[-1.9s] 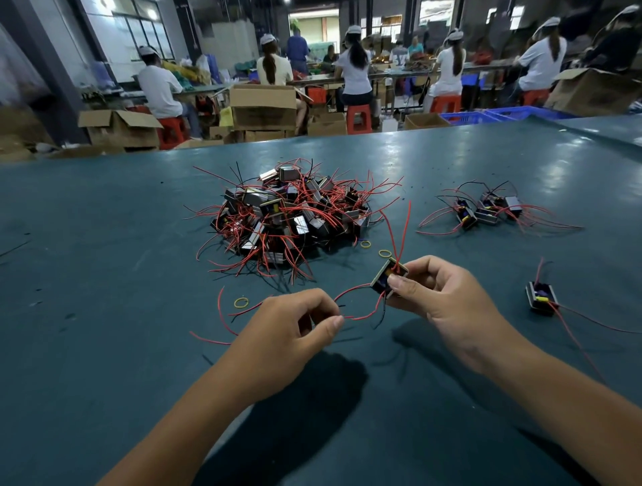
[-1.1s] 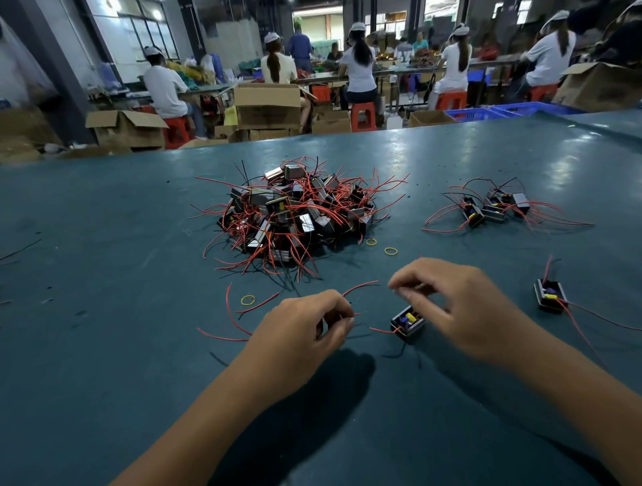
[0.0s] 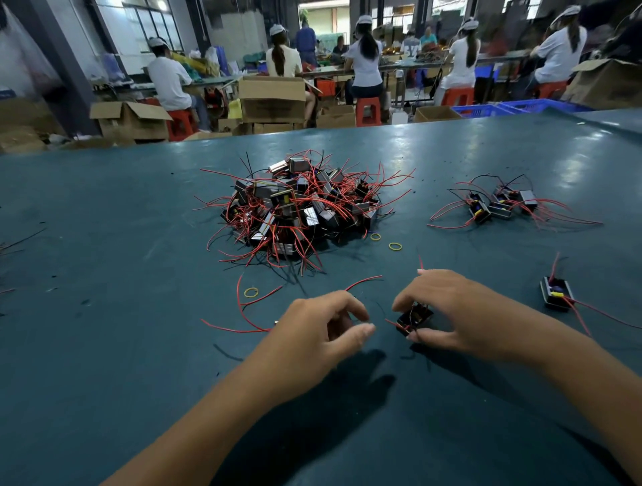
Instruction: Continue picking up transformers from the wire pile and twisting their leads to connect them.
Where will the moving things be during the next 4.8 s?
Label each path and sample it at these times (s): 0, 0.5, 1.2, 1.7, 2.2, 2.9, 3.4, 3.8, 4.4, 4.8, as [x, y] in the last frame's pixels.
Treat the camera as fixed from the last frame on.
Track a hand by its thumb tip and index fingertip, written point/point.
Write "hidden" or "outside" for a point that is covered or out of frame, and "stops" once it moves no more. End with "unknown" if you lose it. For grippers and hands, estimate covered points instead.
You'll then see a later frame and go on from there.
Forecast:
small black transformer with red and black leads: [414, 318] [406, 342] [407, 346] [410, 349] [413, 350] [401, 354] [409, 353] [411, 340] [410, 326] hidden
small black transformer with red and black leads: [290, 334] [290, 334] [290, 334] [290, 334] [290, 334] hidden hidden hidden hidden [325, 319]
left hand: [372, 326]/[367, 324] [372, 331]/[365, 334] [379, 338]/[369, 348] [377, 344]/[384, 345] [374, 340]/[371, 334] [366, 321]/[362, 327] [354, 312]/[353, 327] [340, 296]/[343, 310] [349, 319]/[349, 312] [349, 312]/[348, 315]
right hand: [404, 339]/[393, 311] [388, 363]/[379, 322] [388, 358]/[385, 330] [389, 343]/[384, 343] [394, 364]/[389, 354] [373, 362]/[368, 359] [374, 351]/[377, 355] [382, 338]/[376, 331] [384, 319]/[380, 316] [389, 313]/[390, 309]

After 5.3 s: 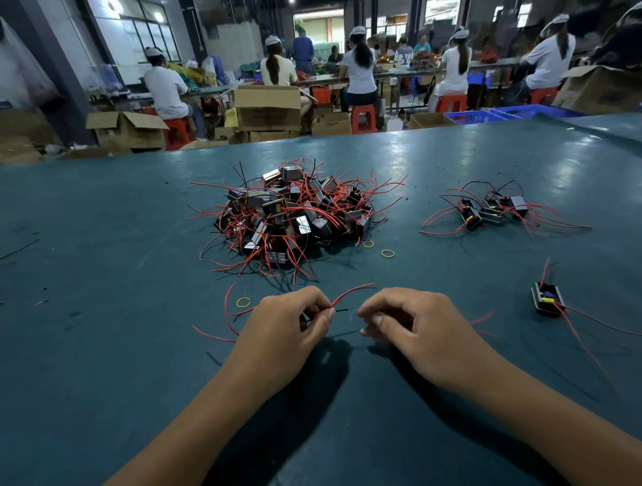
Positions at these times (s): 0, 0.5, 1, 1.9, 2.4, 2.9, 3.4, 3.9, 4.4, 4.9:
small black transformer with red and black leads: [305, 321] [307, 322] hidden hidden hidden hidden hidden hidden [306, 354] [309, 357]
left hand: [331, 310]/[329, 320] [335, 310]/[332, 320] [349, 317]/[349, 326] [347, 314]/[347, 324] [351, 316]/[353, 324] [351, 310]/[352, 296] [353, 314]/[348, 323] [353, 318]/[343, 338] [333, 318]/[346, 317] [348, 322]/[352, 321]
right hand: [376, 316]/[362, 318] [369, 302]/[358, 304] [365, 306]/[370, 317] [361, 303]/[361, 311] [358, 306]/[361, 310] [358, 308]/[364, 313] [358, 324]/[353, 324] [356, 319]/[363, 326] [359, 321]/[366, 325] [358, 328]/[362, 328]

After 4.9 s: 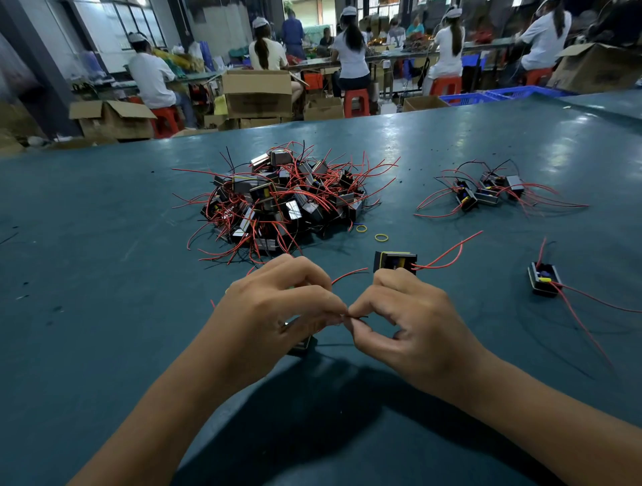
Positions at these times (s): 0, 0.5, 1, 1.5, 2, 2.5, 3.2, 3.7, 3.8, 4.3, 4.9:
small black transformer with red and black leads: [395, 264] [394, 263] [400, 264] [407, 265] [406, 265] [405, 266] [405, 275] [417, 265] [415, 264] [416, 260] [404, 264]
small black transformer with red and black leads: [300, 345] [299, 331] [311, 328] [312, 324] [313, 321] [314, 318] [313, 336] [315, 339] [315, 339] [317, 342] [319, 350]
left hand: [340, 307]/[344, 307] [344, 307]/[338, 312] [357, 303]/[356, 308] [356, 297]/[352, 310] [351, 302]/[346, 310] [355, 295]/[349, 305] [348, 313]/[348, 317] [351, 305]/[349, 325] [350, 315]/[343, 335] [351, 316]/[352, 303] [357, 313]/[347, 312]
right hand: [351, 314]/[355, 313] [350, 313]/[355, 317] [356, 302]/[361, 309] [355, 302]/[365, 309] [355, 306]/[365, 310] [355, 307]/[368, 314] [356, 318]/[364, 321] [360, 301]/[376, 315] [358, 301]/[376, 322] [366, 299]/[375, 309] [358, 311]/[372, 320]

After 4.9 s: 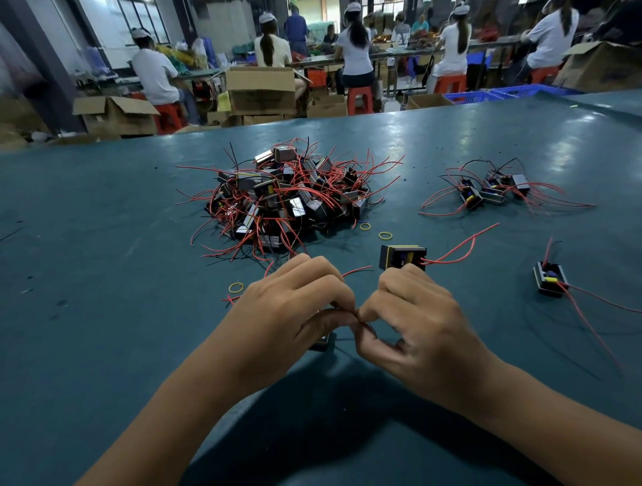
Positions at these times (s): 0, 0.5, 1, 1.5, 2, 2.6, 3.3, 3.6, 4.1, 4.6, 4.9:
small black transformer with red and black leads: [403, 258] [402, 267] [405, 277] [403, 276] [402, 276] [401, 275] [397, 274] [397, 287] [398, 307] [398, 312] [405, 312]
small black transformer with red and black leads: [318, 341] hidden hidden hidden hidden hidden hidden [319, 319] hidden hidden hidden
left hand: [355, 305]/[346, 304] [349, 303]/[343, 312] [349, 306]/[343, 323] [347, 305]/[344, 325] [352, 303]/[341, 336] [352, 303]/[346, 317] [343, 304]/[338, 328] [344, 307]/[353, 284] [334, 309]/[334, 300] [332, 298]/[326, 311] [334, 299]/[327, 308]
right hand: [357, 304]/[370, 313] [354, 312]/[365, 316] [350, 314]/[363, 322] [351, 313]/[362, 322] [353, 317]/[362, 325] [351, 314]/[362, 321] [350, 317]/[361, 325] [344, 326]/[352, 325] [364, 303]/[356, 289] [390, 293]/[371, 295] [385, 315]/[376, 317]

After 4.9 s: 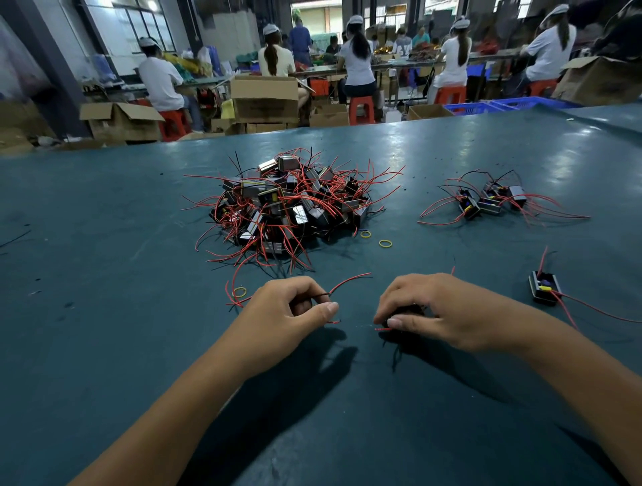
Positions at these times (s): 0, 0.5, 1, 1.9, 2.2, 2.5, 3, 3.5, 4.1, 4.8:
small black transformer with red and black leads: [404, 318] [408, 322] [407, 320] [413, 355] [403, 353] hidden hidden hidden hidden hidden
left hand: [335, 304]/[329, 313] [350, 329]/[340, 338] [356, 317]/[348, 338] [358, 322]/[348, 326] [357, 309]/[350, 318] [366, 315]/[357, 303] [342, 289]/[355, 295] [349, 305]/[353, 306] [349, 306]/[351, 308] [359, 299]/[360, 282]
right hand: [385, 320]/[376, 323] [383, 318]/[381, 325] [377, 321]/[377, 323] [376, 292]/[374, 317] [364, 322]/[358, 316] [361, 324]/[362, 330] [366, 305]/[363, 312] [363, 302]/[364, 310] [361, 297]/[361, 307] [361, 297]/[367, 311]

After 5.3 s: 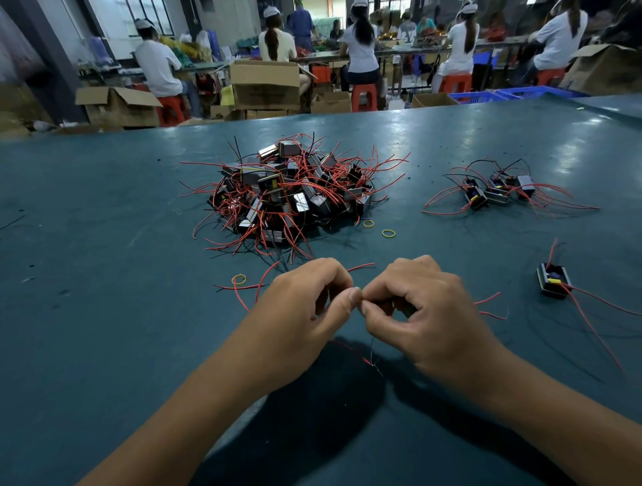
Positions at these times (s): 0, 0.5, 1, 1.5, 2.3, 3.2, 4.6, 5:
small black transformer with red and black leads: hidden hidden hidden [308, 361] [324, 372] [331, 376] stops
left hand: [360, 288]/[352, 302] [355, 303]/[349, 313] [349, 298]/[344, 318] [348, 302]/[356, 290] [351, 300]/[355, 294] [358, 305]/[348, 316] [350, 300]/[350, 297] [349, 292]/[351, 298]
right hand: [364, 303]/[369, 311] [358, 310]/[356, 315] [356, 308]/[365, 319] [359, 315]/[367, 323] [360, 312]/[365, 318] [356, 321]/[363, 328] [357, 318]/[364, 326] [354, 319]/[358, 325]

